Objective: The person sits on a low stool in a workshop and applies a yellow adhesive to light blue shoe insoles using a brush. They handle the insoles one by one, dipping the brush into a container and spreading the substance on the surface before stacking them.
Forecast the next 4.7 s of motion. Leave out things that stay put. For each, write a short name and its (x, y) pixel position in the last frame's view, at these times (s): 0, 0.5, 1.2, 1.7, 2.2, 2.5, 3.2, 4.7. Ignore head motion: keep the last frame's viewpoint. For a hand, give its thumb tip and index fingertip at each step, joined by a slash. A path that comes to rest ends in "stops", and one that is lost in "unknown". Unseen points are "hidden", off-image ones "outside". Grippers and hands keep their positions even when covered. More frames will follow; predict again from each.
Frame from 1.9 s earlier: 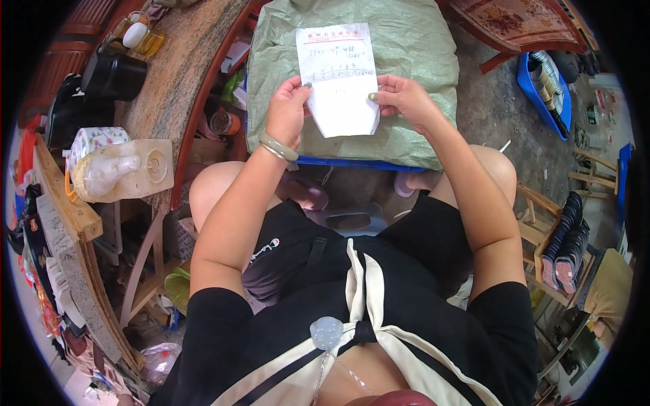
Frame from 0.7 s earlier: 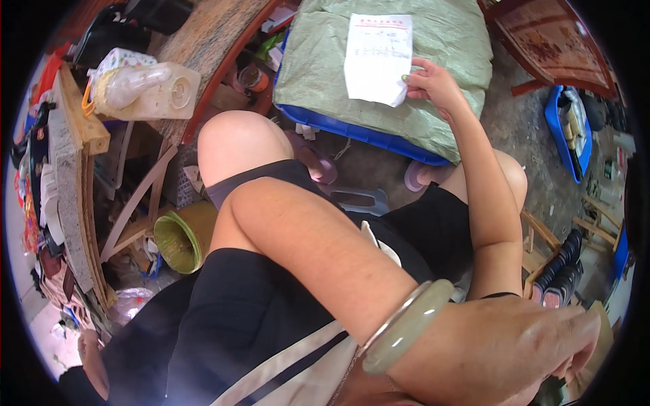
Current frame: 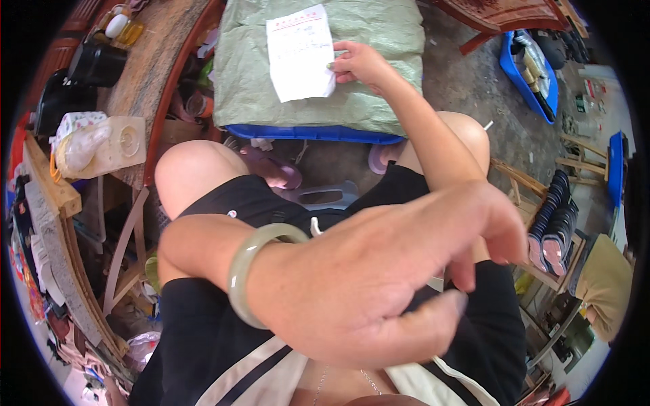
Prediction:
white handwritten paper sheet: (302, 54) (301, 54) (302, 59) (304, 58) (299, 56) (271, 17) (150, 78) (178, 73)
plastic glue container: (107, 148) (107, 148) (107, 148) (107, 148) (107, 148) (107, 148) (107, 148) (104, 127)
translucent conical cap: (84, 146) (84, 146) (84, 146) (84, 146) (84, 146) (84, 146) (84, 146) (101, 96)
left hand: (448, 312)/(510, 249) (478, 292)/(514, 250) (475, 298)/(505, 281) (380, 327)/(407, 321) (362, 285)/(375, 278) (251, 102)/(248, 74) (191, 94)/(168, 83) (201, 84)/(174, 75)
right hand: (330, 67)/(328, 52) (328, 67)/(327, 51) (331, 63)/(330, 50) (333, 64)/(331, 52) (339, 64)/(334, 50) (325, 43)/(318, 28) (179, 62)/(175, 53) (119, 145)/(124, 93)

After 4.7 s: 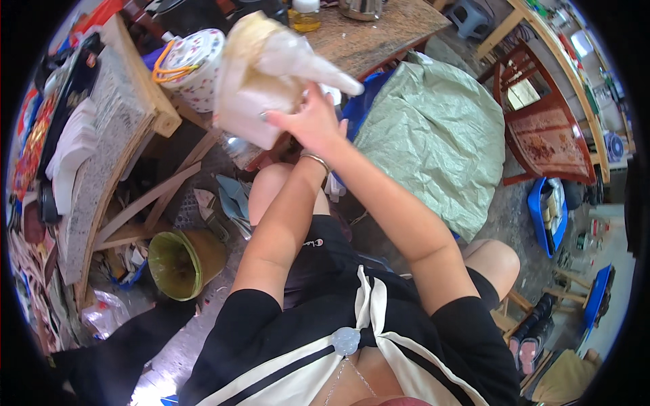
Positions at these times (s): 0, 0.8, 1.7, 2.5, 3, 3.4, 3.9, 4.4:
white handwritten paper sheet: (330, 96) (282, 81) (288, 84) (288, 82) (288, 82) (273, 81) (265, 77) (276, 84)
plastic glue container: (259, 86) (470, 119) (474, 132) (471, 137) (464, 141) (464, 141) hidden hidden
translucent conical cap: (305, 63) (481, 112) (484, 134) (473, 153) (473, 144) hidden hidden hidden
left hand: (346, 121)/(327, 96) (329, 120)/(312, 96) (361, 119)/(351, 89) (386, 131)/(381, 102) (367, 102)/(359, 80) (316, 105)/(303, 82) (321, 101)/(299, 83) (308, 83)/(289, 67)
right hand: (271, 118)/(301, 77) (494, 134)/(481, 95) (493, 119)/(471, 114) (483, 137)/(465, 132) (510, 142)/(496, 124) (362, 30)/(359, 1) (243, 25)/outside (248, 6)/outside

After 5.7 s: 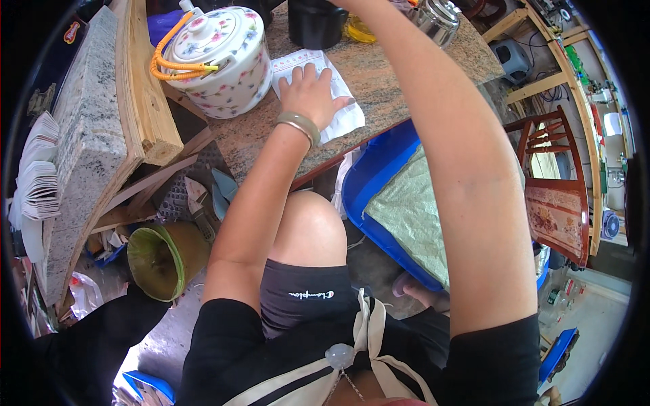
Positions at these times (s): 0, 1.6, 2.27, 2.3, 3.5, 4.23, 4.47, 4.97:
translucent conical cap: hidden (504, 223) (502, 231) (502, 231) (512, 244) (532, 254) (532, 256) (531, 241)
left hand: (344, 101)/(326, 75) (508, 207)/(517, 182) (507, 206)/(516, 177) (507, 206)/(516, 178) (509, 206)/(517, 179) (507, 209)/(517, 184) (504, 211)/(517, 184) (497, 212)/(517, 187)
right hand: outside (522, 201)/(518, 204) (515, 213)/(513, 216) (514, 213)/(512, 217) (524, 238)/(523, 241) (563, 262)/(554, 262) (564, 265)/(552, 265) (547, 238)/(550, 236)

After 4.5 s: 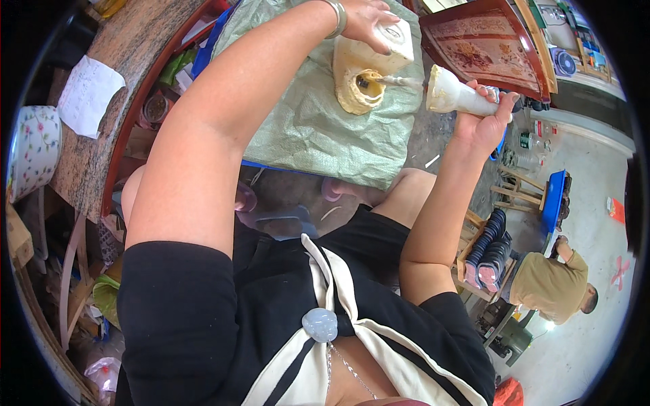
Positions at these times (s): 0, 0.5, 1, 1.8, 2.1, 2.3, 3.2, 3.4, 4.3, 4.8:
translucent conical cap: (459, 96) (454, 81) (417, 56) (421, 62) stops
glue brush: (392, 80) (392, 80) (392, 80) (370, 91) (366, 86) (365, 93) (378, 100) (378, 103) (426, 122) (389, 110)
left hand: (385, 54)/(395, 18) (376, 60)/(396, 21) (371, 61)/(394, 17) (294, 95)/(296, 56) (281, 127)/(286, 98) (285, 127)/(292, 98) (340, 43)/(370, 40) (340, 46)/(373, 43) (338, 46)/(376, 36) (341, 47)/(377, 37)
right hand: (518, 99)/(499, 103) (477, 70)/(480, 67) (410, 55)/(424, 45) (367, 85)/(385, 86) (362, 103)/(363, 101) (359, 103)/(364, 100) (374, 106)/(379, 105) (386, 108)/(390, 108) (439, 140)/(441, 138) (398, 121)/(401, 121)

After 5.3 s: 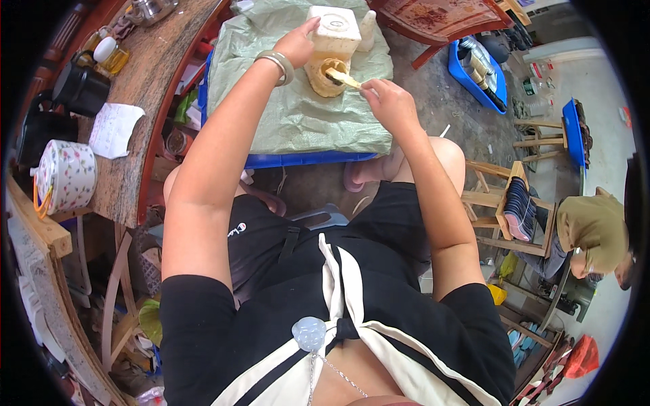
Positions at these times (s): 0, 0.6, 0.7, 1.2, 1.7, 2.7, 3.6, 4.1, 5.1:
glue brush: (348, 80) (346, 71) (340, 72) (349, 75) (343, 68) (362, 83) stops
bundle of light blue insoles: hidden hidden hidden hidden (202, 221) (194, 227) (198, 237) (197, 238) (208, 249)
left hand: (306, 45)/(317, 17) (254, 109)/(253, 81) (220, 149)/(210, 121) (211, 321)/(203, 324) (217, 259)/(209, 259) (185, 227)/(184, 232) (202, 230)/(195, 240) (214, 236)/(213, 235) (223, 244)/(211, 253)
right hand: (366, 91)/(368, 89) (365, 77)/(365, 74) (364, 78)/(364, 74) (373, 77)/(371, 71) (371, 61)/(369, 55) (387, 63)/(386, 42) (384, 81)/(380, 71) (379, 88)/(375, 80) (384, 83)/(379, 75)

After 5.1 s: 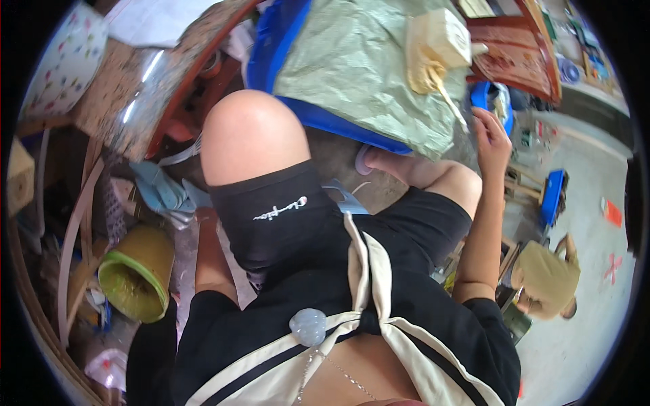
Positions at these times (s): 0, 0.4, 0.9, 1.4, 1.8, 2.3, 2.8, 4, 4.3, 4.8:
bundle of light blue insoles: (199, 196) (207, 226) (207, 226) (207, 226) (207, 226) (207, 226) (207, 226) hidden hidden hidden
bundle of light blue insoles: (183, 154) (187, 153) (187, 155) (191, 181) (163, 233) (269, 315) (359, 215) (449, 255) (421, 231) (329, 199)
thin rubber band: hidden hidden hidden hidden (181, 201) (234, 182) (350, 167) (374, 176) (386, 106) outside
left hand: (205, 190)/(187, 197) (178, 151)/(174, 168) (188, 160)/(185, 161) (194, 176)/(184, 171) (162, 205)/(159, 200) (198, 165)/(206, 143) (373, 181)/(330, 135) (353, 216)/(343, 174) (345, 204)/(342, 181) (287, 152)/(298, 146)
right hand: (479, 121)/(478, 112) (478, 115)/(472, 120) (476, 114)/(468, 116) (462, 109)/(454, 109) (438, 113)/(425, 99) (286, 211)/(258, 169) (379, 158)/(369, 137) (413, 166)/(408, 155) (418, 72)/(411, 73) outside

